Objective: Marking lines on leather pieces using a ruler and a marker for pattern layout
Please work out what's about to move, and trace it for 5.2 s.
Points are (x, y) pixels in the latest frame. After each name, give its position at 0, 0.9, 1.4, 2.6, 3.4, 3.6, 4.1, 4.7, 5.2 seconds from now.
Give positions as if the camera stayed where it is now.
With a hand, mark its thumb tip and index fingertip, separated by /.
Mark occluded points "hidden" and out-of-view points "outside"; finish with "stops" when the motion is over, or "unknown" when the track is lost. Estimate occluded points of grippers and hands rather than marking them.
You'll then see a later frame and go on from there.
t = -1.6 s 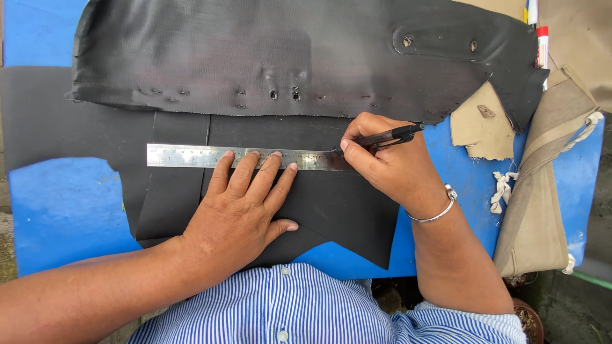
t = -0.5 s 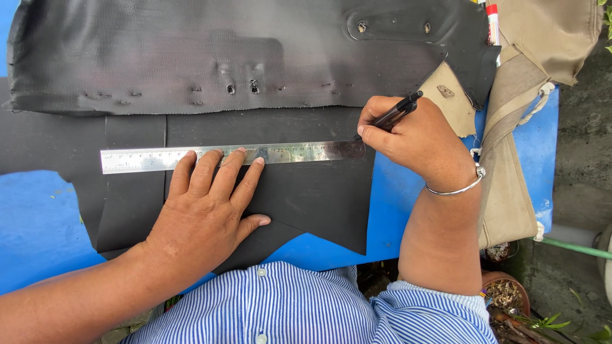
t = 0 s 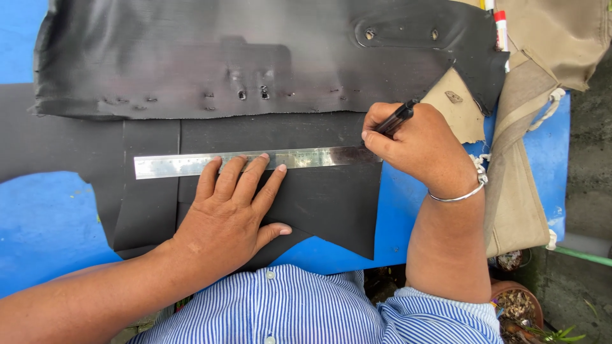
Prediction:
black pen: (392, 121) (396, 119) (410, 114) (189, 126) (181, 129) (185, 129) (193, 126) (196, 129) (226, 121)
left hand: (293, 229)/(281, 167) (288, 228)/(280, 167) (290, 226)/(284, 167) (283, 235)/(276, 179) (280, 234)/(273, 179) (281, 232)/(275, 179) (284, 232)/(278, 177) (284, 232)/(278, 173) (284, 231)/(278, 171)
right hand: (376, 138)/(370, 143) (375, 135)/(371, 140) (389, 133)/(382, 138) (160, 145)/(156, 135) (146, 142)/(146, 137) (147, 143)/(151, 139) (155, 139)/(161, 139) (162, 140)/(171, 140) (190, 137)/(191, 137)

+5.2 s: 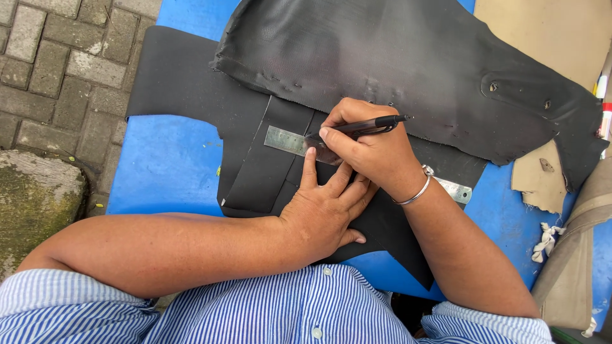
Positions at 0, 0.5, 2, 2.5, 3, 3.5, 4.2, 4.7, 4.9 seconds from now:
black pen: (363, 126) (374, 137) (423, 162) (432, 162) (444, 163) (456, 160) (505, 177) (506, 169) (443, 186)
left hand: (362, 239)/(376, 183) (363, 239)/(376, 183) (363, 243)/(380, 182) (366, 242)/(382, 182) (367, 241)/(381, 183) (366, 241)/(382, 184) (372, 232)/(377, 175) (359, 183)/(365, 157) (330, 170)/(333, 142)
right hand: (324, 129)/(326, 130) (337, 136)/(341, 135) (387, 154)/(388, 154) (396, 155)/(396, 157) (412, 159)/(415, 164) (434, 167)/(433, 174) (478, 182)/(473, 186) (498, 174)/(492, 177) (449, 201)/(442, 178)

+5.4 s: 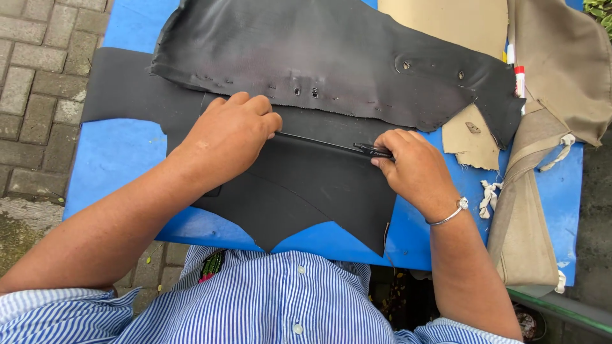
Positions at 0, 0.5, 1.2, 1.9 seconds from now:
steel ruler: (301, 139) (302, 125) (303, 125) (300, 137)
left hand: (265, 138)/(268, 129) (271, 116)/(268, 113) (271, 116)/(270, 111) (258, 144)/(265, 141)
right hand: (377, 162)/(379, 151) (377, 136)/(373, 133) (376, 135)/(373, 131) (375, 164)/(369, 150)

